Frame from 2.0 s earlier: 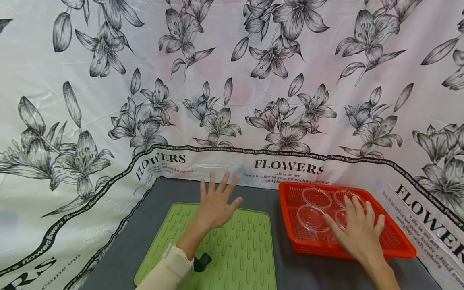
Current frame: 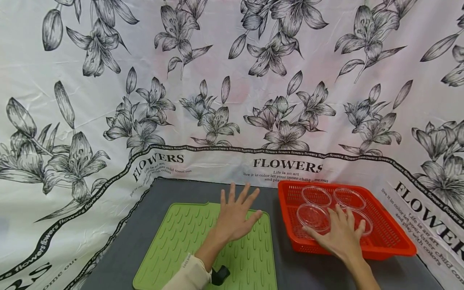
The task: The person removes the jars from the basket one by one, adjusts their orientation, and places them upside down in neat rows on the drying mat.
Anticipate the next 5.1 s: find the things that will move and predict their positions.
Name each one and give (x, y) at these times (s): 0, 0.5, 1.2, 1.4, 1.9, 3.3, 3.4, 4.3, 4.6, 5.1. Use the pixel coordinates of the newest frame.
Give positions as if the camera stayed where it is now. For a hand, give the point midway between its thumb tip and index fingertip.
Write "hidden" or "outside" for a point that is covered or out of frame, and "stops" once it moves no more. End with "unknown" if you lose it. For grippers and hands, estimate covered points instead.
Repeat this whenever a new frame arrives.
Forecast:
clear plastic jar: (310, 222) (310, 222) (312, 220) (313, 218) (313, 215) (309, 207) (306, 208) (281, 222) (277, 223) (269, 218)
right hand: (318, 216) (318, 217) (319, 213) (320, 210) (319, 204) (315, 200) (313, 200) (284, 217) (279, 218) (281, 212)

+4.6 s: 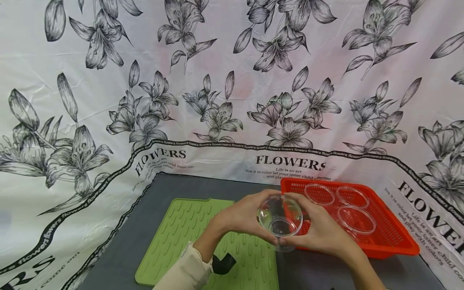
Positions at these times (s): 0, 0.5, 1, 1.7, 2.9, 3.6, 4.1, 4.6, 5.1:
clear plastic jar: (281, 221) (273, 216) (270, 213) (268, 211) (268, 218) (267, 222) (263, 219) (255, 215) (252, 212)
left hand: (285, 215) (276, 211) (268, 206) (262, 202) (264, 210) (265, 218) (260, 213) (250, 209) (244, 207)

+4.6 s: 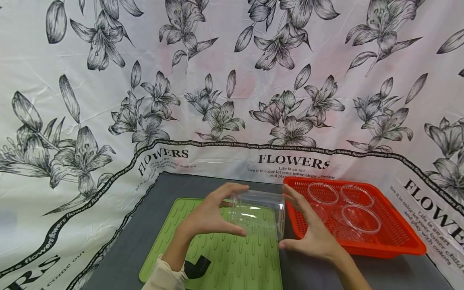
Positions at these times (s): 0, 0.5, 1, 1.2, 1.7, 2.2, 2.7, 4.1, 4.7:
clear plastic jar: (257, 214) (254, 212) (255, 211) (256, 210) (257, 209) (255, 208) (251, 205) (240, 204) (221, 202)
left hand: (252, 209) (246, 207) (246, 206) (245, 205) (246, 205) (243, 203) (235, 202) (176, 220) (175, 221)
right hand: (285, 213) (283, 212) (283, 209) (281, 207) (279, 207) (274, 203) (267, 200) (253, 198) (231, 195)

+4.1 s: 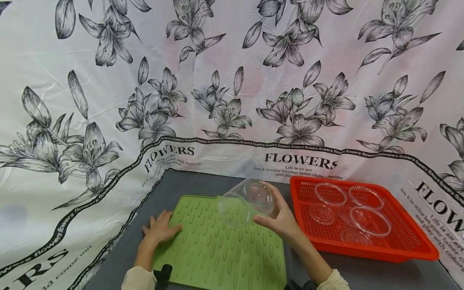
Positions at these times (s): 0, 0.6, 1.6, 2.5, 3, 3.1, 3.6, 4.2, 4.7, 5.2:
clear plastic jar: (246, 203) (227, 201) (205, 200) (194, 202) stops
right hand: (259, 198) (237, 194) (213, 190) (201, 191) (199, 192) (199, 191) (197, 190) (201, 191) (205, 189) (212, 186)

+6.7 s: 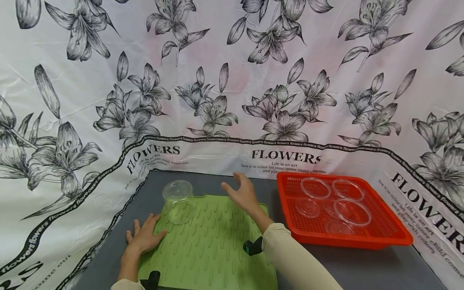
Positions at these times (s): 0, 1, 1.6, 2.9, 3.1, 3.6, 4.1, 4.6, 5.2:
clear plastic jar: (312, 197) (312, 197) (312, 197) (312, 197) (312, 197) (311, 197) (311, 197) (312, 197) (311, 185)
right hand: (232, 178) (256, 171) (279, 169) (317, 182) (317, 183) (318, 186) (319, 188) (318, 187) (316, 172)

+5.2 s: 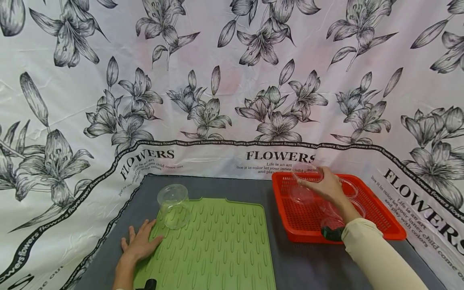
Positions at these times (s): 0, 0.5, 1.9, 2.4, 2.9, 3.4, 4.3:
clear plastic jar: (305, 184) (304, 178) (302, 171) (297, 171) (290, 174) (282, 177) (267, 185)
right hand: (310, 171) (311, 164) (307, 158) (300, 159) (292, 162) (286, 165) (271, 174)

